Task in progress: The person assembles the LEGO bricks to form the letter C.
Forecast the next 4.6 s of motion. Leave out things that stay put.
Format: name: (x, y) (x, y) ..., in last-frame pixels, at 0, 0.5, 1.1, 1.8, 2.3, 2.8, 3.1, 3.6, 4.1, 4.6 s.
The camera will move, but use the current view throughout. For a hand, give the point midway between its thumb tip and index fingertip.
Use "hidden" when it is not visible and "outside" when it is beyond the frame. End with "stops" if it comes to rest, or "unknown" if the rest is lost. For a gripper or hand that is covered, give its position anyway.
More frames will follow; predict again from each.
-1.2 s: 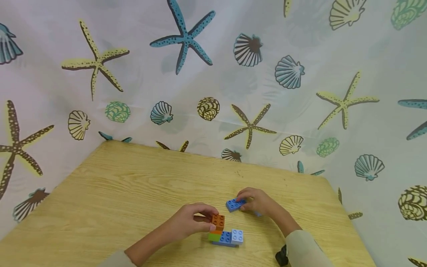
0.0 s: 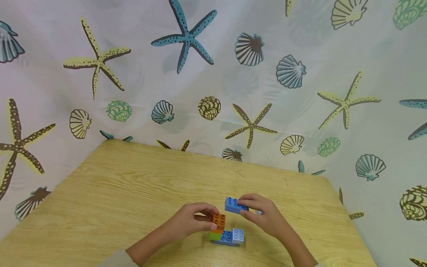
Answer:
long blue 2x4 brick: (236, 205) (235, 216) (232, 218) stops
left hand: (207, 209) (207, 209) (206, 210) (206, 211) (212, 208) (215, 210) stops
right hand: (225, 200) (224, 210) (220, 213) (219, 213) (220, 213) (220, 213) (237, 197) (247, 200) (246, 203) (244, 202)

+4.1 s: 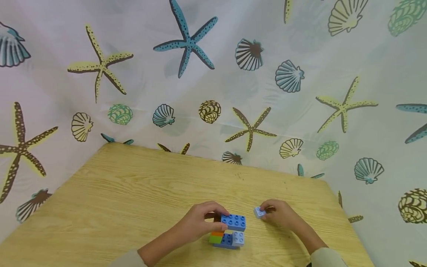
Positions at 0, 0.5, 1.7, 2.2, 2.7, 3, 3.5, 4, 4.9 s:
long blue 2x4 brick: (233, 222) (233, 222) (233, 222) (234, 222) (234, 222) (234, 222) (234, 222) (233, 222) (229, 205)
small light blue 2x2 brick: (260, 212) (259, 212) (248, 230) (246, 231) (246, 232) (246, 232) (247, 230) (247, 229) (239, 215)
left hand: (216, 212) (217, 211) (216, 214) (217, 213) (218, 214) (218, 214) (218, 214) (215, 212) (205, 201)
right hand: (245, 206) (244, 204) (232, 220) (230, 221) (230, 222) (231, 222) (231, 221) (232, 220) (226, 203)

